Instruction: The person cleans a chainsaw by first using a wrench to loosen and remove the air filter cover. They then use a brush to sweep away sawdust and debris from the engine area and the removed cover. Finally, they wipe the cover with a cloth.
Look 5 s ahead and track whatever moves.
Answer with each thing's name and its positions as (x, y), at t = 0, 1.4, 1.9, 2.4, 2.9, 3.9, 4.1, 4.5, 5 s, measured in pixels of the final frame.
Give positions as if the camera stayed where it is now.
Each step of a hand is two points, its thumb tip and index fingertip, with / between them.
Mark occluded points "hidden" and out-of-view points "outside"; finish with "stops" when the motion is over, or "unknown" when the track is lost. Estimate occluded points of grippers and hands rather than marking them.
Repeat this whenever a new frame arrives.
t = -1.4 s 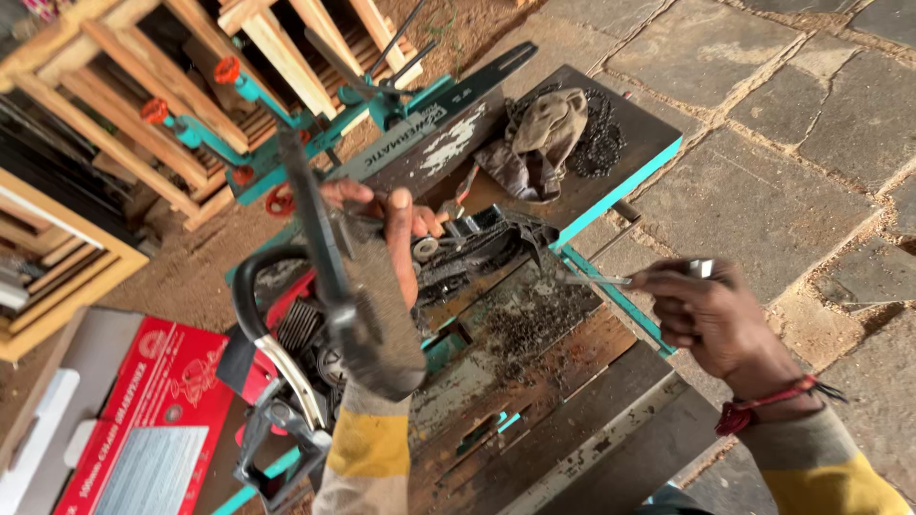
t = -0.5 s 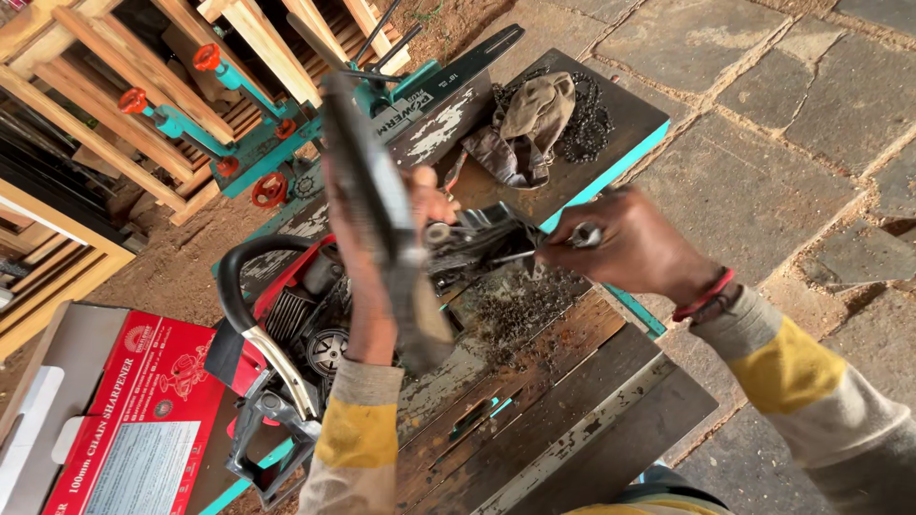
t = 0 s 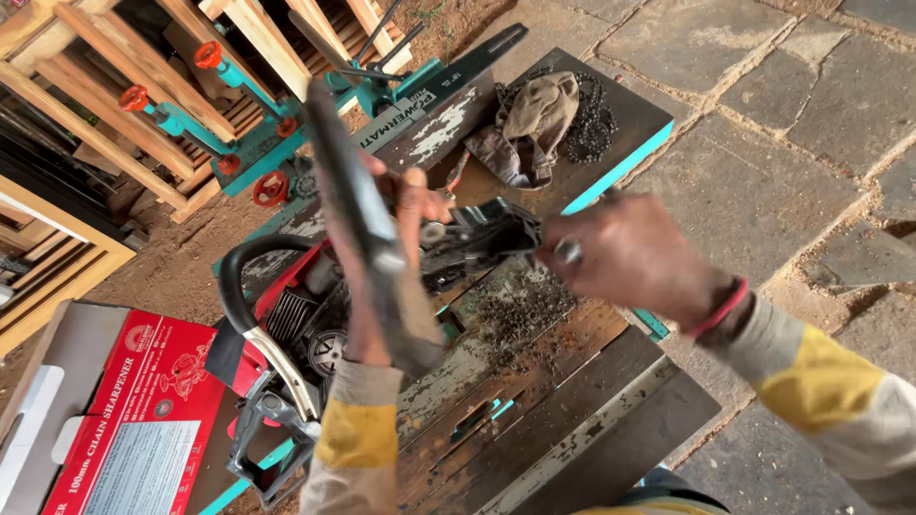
black chainsaw side cover with hand guard: (458, 249) (432, 249) (427, 251) (425, 253) (429, 250) (415, 245) stops
metal socket wrench with screwdriver tip: (541, 250) (529, 236) (546, 220) (497, 278) (487, 276) (484, 273) (488, 276) (504, 229) (507, 241)
left hand: (402, 186)/(379, 156) (340, 201)/(327, 211) (326, 200)/(326, 223) (313, 220)/(319, 235) (322, 217)/(321, 236) (311, 220)/(324, 230) (312, 227)/(323, 240) (316, 227)/(325, 249) (328, 215)/(327, 227)
right hand: (546, 246)/(547, 254) (544, 247)/(541, 246) (549, 227)/(541, 217) (503, 291)/(488, 272) (517, 305)/(492, 281) (493, 293)/(483, 272) (492, 292)/(479, 279) (522, 241)/(501, 231) (537, 270)/(511, 236)

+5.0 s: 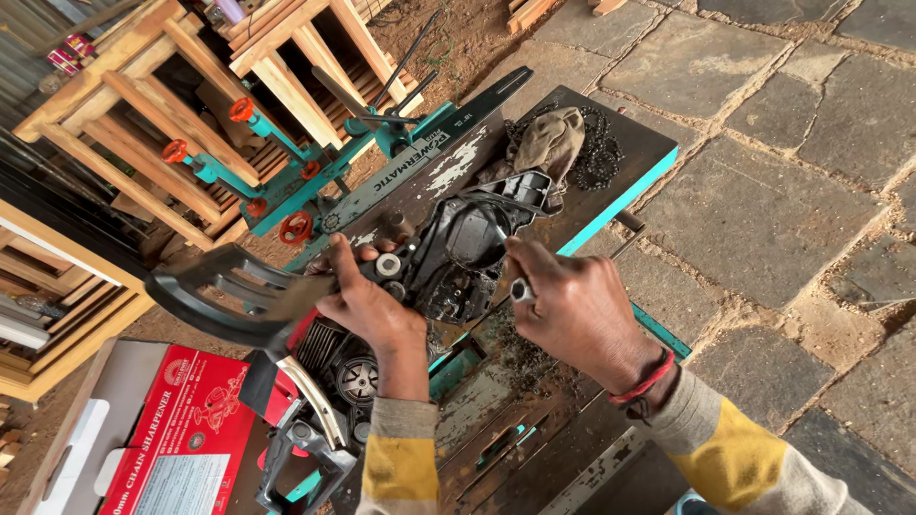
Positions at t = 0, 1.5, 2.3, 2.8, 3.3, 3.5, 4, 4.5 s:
black chainsaw side cover with hand guard: (429, 260) (481, 285) (504, 274) (492, 279) (495, 279) (495, 277) (502, 283) (508, 273)
metal socket wrench with screwdriver tip: (511, 255) (568, 294) (564, 278) (580, 296) (580, 302) (571, 298) (573, 311) (543, 307)
left hand: (344, 238)/(343, 249) (463, 209)/(413, 215) (493, 196)/(463, 171) (475, 213)/(454, 193) (482, 213)/(457, 187) (479, 212)/(457, 190) (495, 213)/(470, 186) (507, 227)/(497, 198)
right hand: (541, 281)/(514, 250) (570, 296)/(567, 294) (569, 277)/(567, 285) (589, 292)/(589, 302) (588, 299)/(588, 309) (576, 296)/(578, 303) (573, 315)/(573, 314) (552, 310)/(544, 309)

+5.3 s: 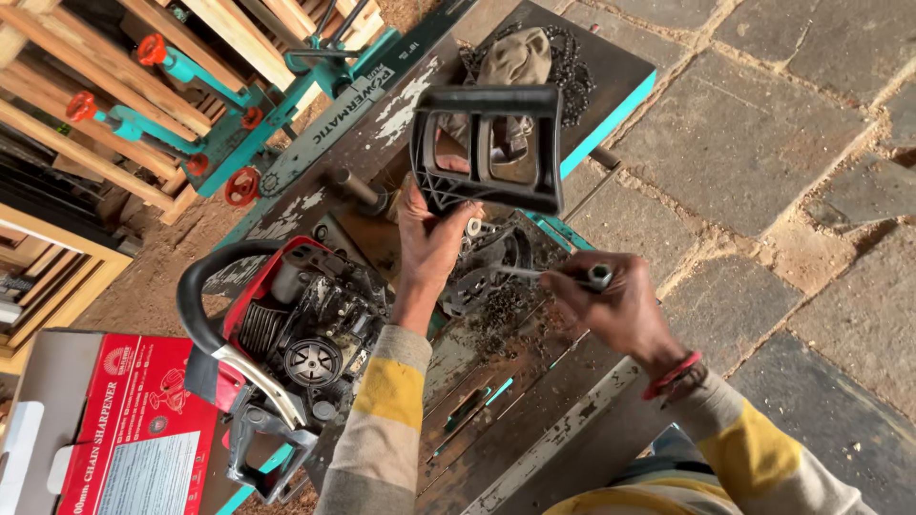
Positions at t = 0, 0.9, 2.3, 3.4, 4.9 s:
black chainsaw side cover with hand guard: (478, 255) (477, 258) (459, 245) (460, 235) (475, 222)
metal socket wrench with screwdriver tip: (547, 275) (532, 279) (597, 261) (498, 259) (516, 213)
left hand: (478, 198)/(467, 172) (485, 208)/(477, 181) (437, 177)/(421, 172) (444, 172)/(429, 165) (471, 163)/(451, 141)
right hand: (555, 280)/(550, 279) (534, 280)/(539, 285) (592, 264)/(584, 258) (507, 274)/(502, 260) (518, 222)/(520, 215)

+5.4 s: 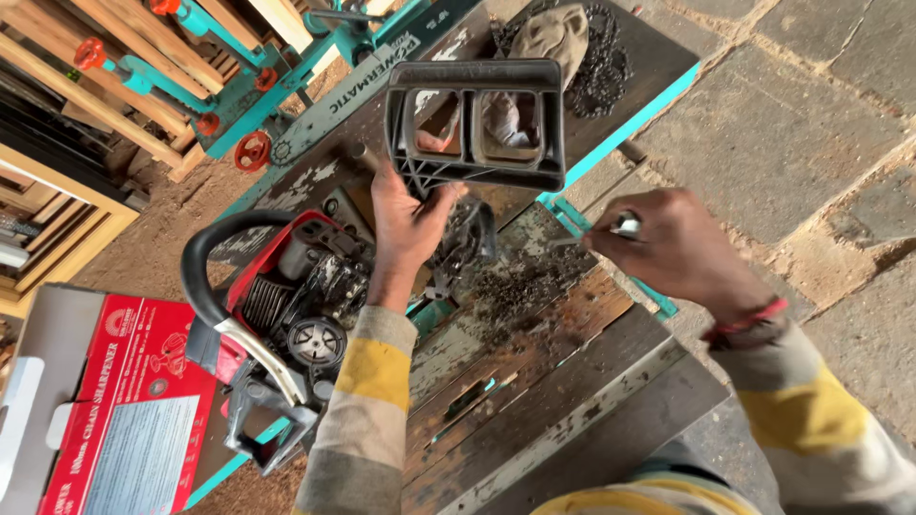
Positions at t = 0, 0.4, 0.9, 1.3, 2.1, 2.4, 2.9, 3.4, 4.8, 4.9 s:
black chainsaw side cover with hand guard: (461, 232) (464, 234) (449, 231) (454, 229) (437, 229) (440, 230) (450, 226) (433, 235) (465, 230) (459, 234)
metal socket wrench with screwdriver tip: (590, 237) (565, 239) (504, 247) (485, 248) (462, 267) (463, 267) (486, 273) (567, 269) (505, 170) (554, 171)
left hand: (460, 175)/(443, 150) (469, 182)/(448, 132) (453, 180)/(452, 162) (460, 177)/(460, 156) (411, 165)/(415, 166) (406, 161)/(402, 161) (414, 151)/(411, 145) (402, 167)/(413, 166) (470, 184)/(475, 180) (461, 181)/(466, 178)
right hand: (589, 238)/(596, 241) (573, 246)/(574, 242) (504, 251)/(500, 246) (496, 260)/(491, 254) (476, 278)/(466, 273) (488, 294)/(465, 266) (507, 309)/(483, 271) (567, 275)/(558, 263) (517, 180)/(499, 164) (526, 173)/(500, 145)

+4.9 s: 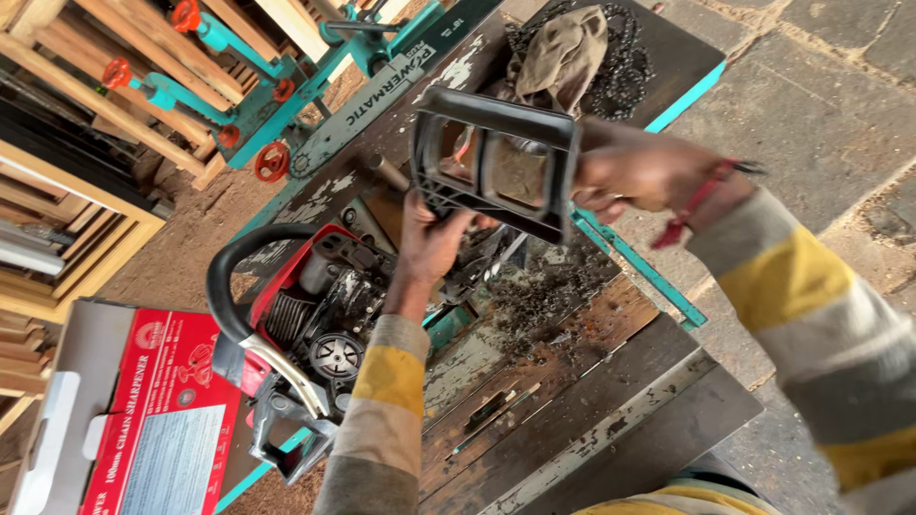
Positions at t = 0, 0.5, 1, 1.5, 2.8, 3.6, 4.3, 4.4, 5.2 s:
black chainsaw side cover with hand guard: (479, 246) (484, 239) (490, 255) (488, 245) (489, 261) (508, 232) (499, 209) stops
metal socket wrench with screwdriver tip: (575, 183) (515, 271) (554, 184) (526, 266) (569, 258) (572, 256) (566, 220) (573, 247) (574, 272)
left hand: (481, 194)/(486, 190) (476, 184)/(484, 198) (491, 205)/(492, 188) (490, 189)/(498, 200) (498, 210)/(497, 213) (513, 168)/(516, 181) (513, 161)/(499, 192) (516, 156)/(503, 186) (499, 154)/(499, 161)
right hand: (547, 186)/(521, 156) (527, 289)/(515, 272) (540, 222)/(519, 162) (538, 269)/(531, 267) (565, 268)/(569, 259) (585, 261)/(570, 261) (572, 240)/(575, 239) (570, 242)/(573, 243) (589, 267)/(595, 269)

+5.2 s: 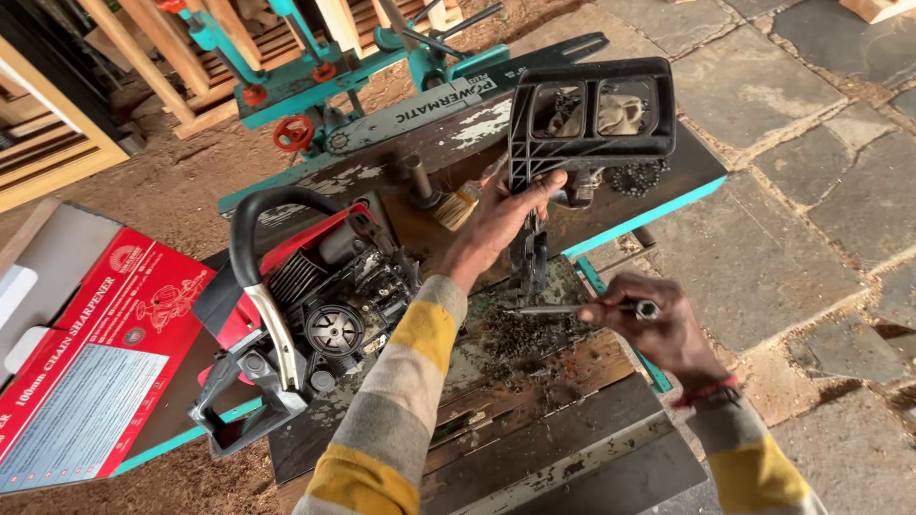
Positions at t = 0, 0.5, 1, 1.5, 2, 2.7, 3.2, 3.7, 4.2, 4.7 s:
black chainsaw side cover with hand guard: (532, 236) (466, 253) (484, 255) (480, 260) (488, 264) (503, 278) (506, 295) (509, 296) (493, 276) (482, 271)
metal socket wrench with screwdriver tip: (580, 309) (582, 297) (537, 324) (544, 314) (552, 337) (587, 343) (596, 347) (596, 338) (592, 350) (547, 310)
left hand: (557, 182)/(547, 189) (463, 187)/(470, 195) (465, 191)/(444, 202) (461, 196)/(451, 205) (470, 199)/(461, 215) (498, 205)/(491, 218) (510, 209)/(508, 219) (509, 213)/(502, 221) (485, 194)/(480, 212) (492, 214)/(490, 230)
right hand: (594, 308)/(599, 311) (594, 306)/(588, 292) (547, 346)/(544, 325) (555, 336)/(552, 309) (566, 355)/(563, 324) (598, 354)/(595, 342) (606, 356)/(604, 361) (599, 360)/(603, 331) (605, 359)/(600, 349) (560, 319)/(557, 309)

